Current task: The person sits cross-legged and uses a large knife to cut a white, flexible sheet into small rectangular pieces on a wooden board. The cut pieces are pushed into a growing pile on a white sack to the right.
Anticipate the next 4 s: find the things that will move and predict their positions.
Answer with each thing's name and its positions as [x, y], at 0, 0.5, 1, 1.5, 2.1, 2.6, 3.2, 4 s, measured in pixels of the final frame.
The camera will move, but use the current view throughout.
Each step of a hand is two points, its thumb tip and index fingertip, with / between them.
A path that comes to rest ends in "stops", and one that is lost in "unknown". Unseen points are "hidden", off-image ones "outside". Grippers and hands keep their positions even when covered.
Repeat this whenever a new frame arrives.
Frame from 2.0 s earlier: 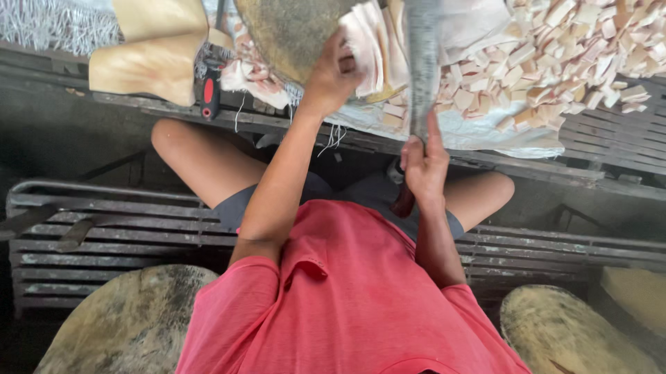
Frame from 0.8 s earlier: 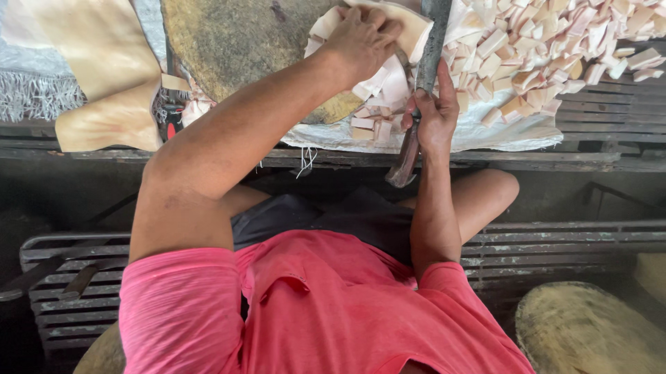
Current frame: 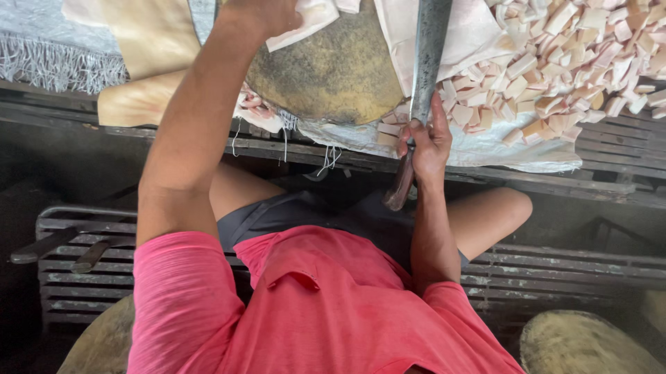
large steel knife: [425, 81] [396, 89] [414, 96] [419, 106] [340, 100] [417, 97] [462, 100] [398, 90]
long curled white strip: hidden hidden [314, 37] [346, 73] [334, 84] [360, 88] [346, 91] [349, 95]
left hand: [293, 18]/[289, 11] [283, 6]/outside [325, 11]/[322, 2] [324, 115]/[322, 91] [300, 117]/[301, 97] [351, 108]/[352, 76] [315, 125]/[316, 99] [345, 93]/[339, 76]
right hand: [413, 125]/[438, 91] [399, 142]/[411, 109] [410, 148]/[429, 113] [419, 164]/[434, 131] [390, 171]/[384, 144] [430, 162]/[437, 132] [438, 166]/[466, 152] [412, 164]/[421, 133]

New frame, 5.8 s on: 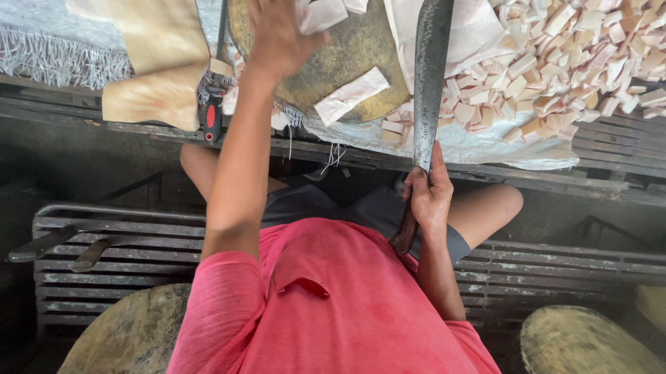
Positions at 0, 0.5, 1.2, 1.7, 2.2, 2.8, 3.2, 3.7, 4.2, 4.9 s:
large steel knife: [427, 109] [426, 94] [453, 94] [409, 86] [371, 87] [385, 89] [371, 88] [394, 87] [400, 87] [454, 101]
white strip with pink streak: [297, 12] [277, 48] [277, 48] [277, 48] [277, 48] [277, 48] [277, 48] [285, 41] [254, 43] [351, 91]
left hand: [326, 30]/outside [347, 110]/[349, 72] [354, 105]/[352, 65] [335, 116]/[337, 90] [339, 115]/[338, 96] [343, 116]/[339, 98] [335, 107]/[329, 95] [281, 72]/[271, 43] [248, 59]/[257, 43] [321, 110]/[333, 93]
right hand: [419, 173]/[440, 141] [424, 167]/[442, 136] [431, 168]/[457, 150] [410, 171]/[425, 141] [393, 172]/[396, 141] [407, 183]/[412, 148] [397, 173]/[400, 142] [410, 169]/[419, 139] [415, 155]/[423, 125] [439, 174]/[463, 152]

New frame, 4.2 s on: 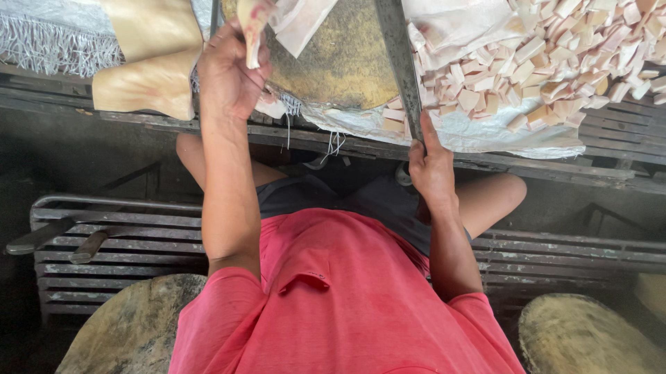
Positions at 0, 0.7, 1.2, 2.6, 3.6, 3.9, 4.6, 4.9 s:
large steel knife: [404, 73] [460, 86] [447, 84] [354, 94] [412, 77] [431, 71] [372, 74] [417, 75]
white strip with pink streak: [253, 26] [353, 77] [352, 82] hidden hidden hidden hidden hidden
white flexible strip: [307, 23] [307, 23] [307, 23] [296, 19] [353, 39] [356, 76] [352, 77] [347, 78]
left hand: [246, 43]/[256, 26] [322, 97]/[335, 79] [323, 102]/[330, 84] [289, 41]/[285, 21] [337, 68]/[342, 46] [326, 95]/[342, 75] [331, 99]/[333, 67] [334, 95]/[335, 69]
right hand: [418, 144]/[427, 112] [444, 162]/[469, 139] [433, 166]/[457, 143] [396, 185]/[396, 153] [416, 140]/[428, 105] [430, 155]/[446, 127] [403, 159]/[409, 130] [413, 158]/[431, 137]

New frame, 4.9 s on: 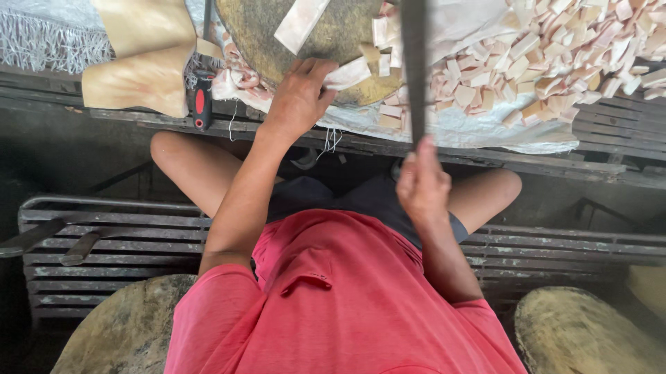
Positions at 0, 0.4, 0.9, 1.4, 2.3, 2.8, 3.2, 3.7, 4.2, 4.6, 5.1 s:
large steel knife: [416, 73] [414, 71] [405, 73] [372, 86] [451, 75] [446, 74] [427, 73] [411, 70] [349, 81] [377, 67] [384, 66]
flat white strip: [301, 23] [301, 23] [301, 23] [304, 19] [346, 79] [345, 80] [341, 78] [345, 74] [335, 84] hidden hidden
left hand: [332, 92]/[333, 66] [334, 92]/[333, 70] [335, 94]/[332, 72] [305, 58]/[301, 35] [341, 104]/[334, 57] [329, 101]/[325, 69] [336, 98]/[328, 64] [346, 96]/[329, 64] [287, 47]/[279, 19] unknown
right hand: [411, 156]/[430, 134] [413, 160]/[432, 136] [410, 166]/[427, 141] [401, 177]/[408, 147] [439, 153]/[461, 129] [429, 159]/[454, 134] [422, 159]/[440, 134] [409, 160]/[428, 137] [388, 176]/[391, 145] [401, 151]/[407, 120] [401, 147]/[410, 117]

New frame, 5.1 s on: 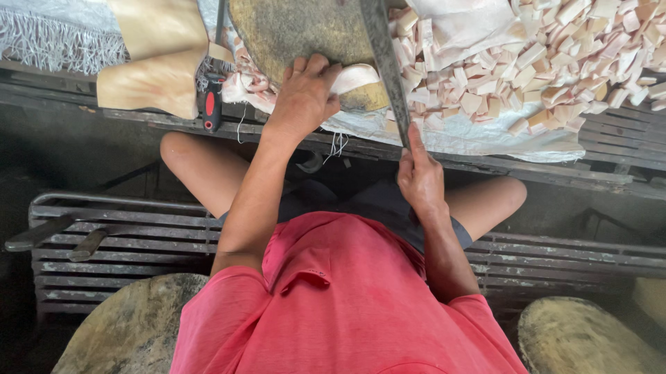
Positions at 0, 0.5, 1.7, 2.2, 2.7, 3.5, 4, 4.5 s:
large steel knife: [389, 73] [372, 77] [341, 78] [342, 96] [394, 70] [405, 85] [376, 77] [370, 76]
white flexible strip: [352, 78] [341, 87] [335, 86] hidden hidden hidden hidden hidden
long white strip: hidden hidden hidden outside [346, 7] [348, 75] [336, 82] [336, 86]
left hand: [333, 99]/[336, 68] [324, 107]/[324, 84] [331, 104]/[326, 86] unknown
right hand: [406, 152]/[414, 123] [400, 163]/[404, 132] [380, 169]/[379, 136] [386, 182]/[388, 152] [410, 153]/[419, 123] [412, 149]/[424, 117] [396, 158]/[401, 127] [395, 162]/[400, 130]

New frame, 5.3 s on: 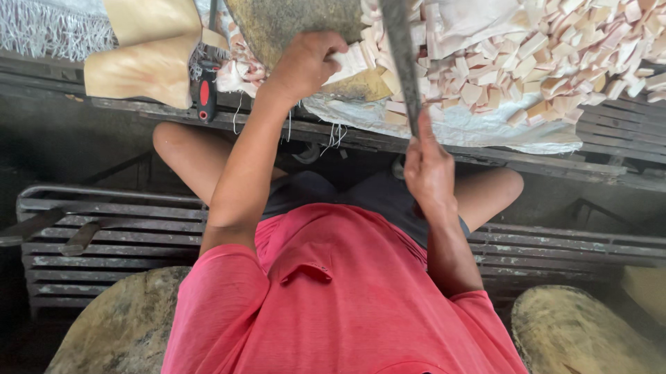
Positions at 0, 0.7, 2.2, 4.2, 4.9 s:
large steel knife: [404, 64] [443, 72] [330, 73] [529, 17] [483, 47]
large white flexible sheet: [473, 21] [473, 21] [473, 21] hidden outside
long white strip: [349, 62] [329, 68] [322, 78] hidden hidden
left hand: [338, 67]/[340, 50] [308, 101]/[302, 66] [321, 96]/[305, 66] unknown
right hand: [415, 143]/[426, 108] [422, 154]/[450, 132] [371, 161]/[372, 129] [511, 81]/[533, 43] [472, 125]/[489, 95]

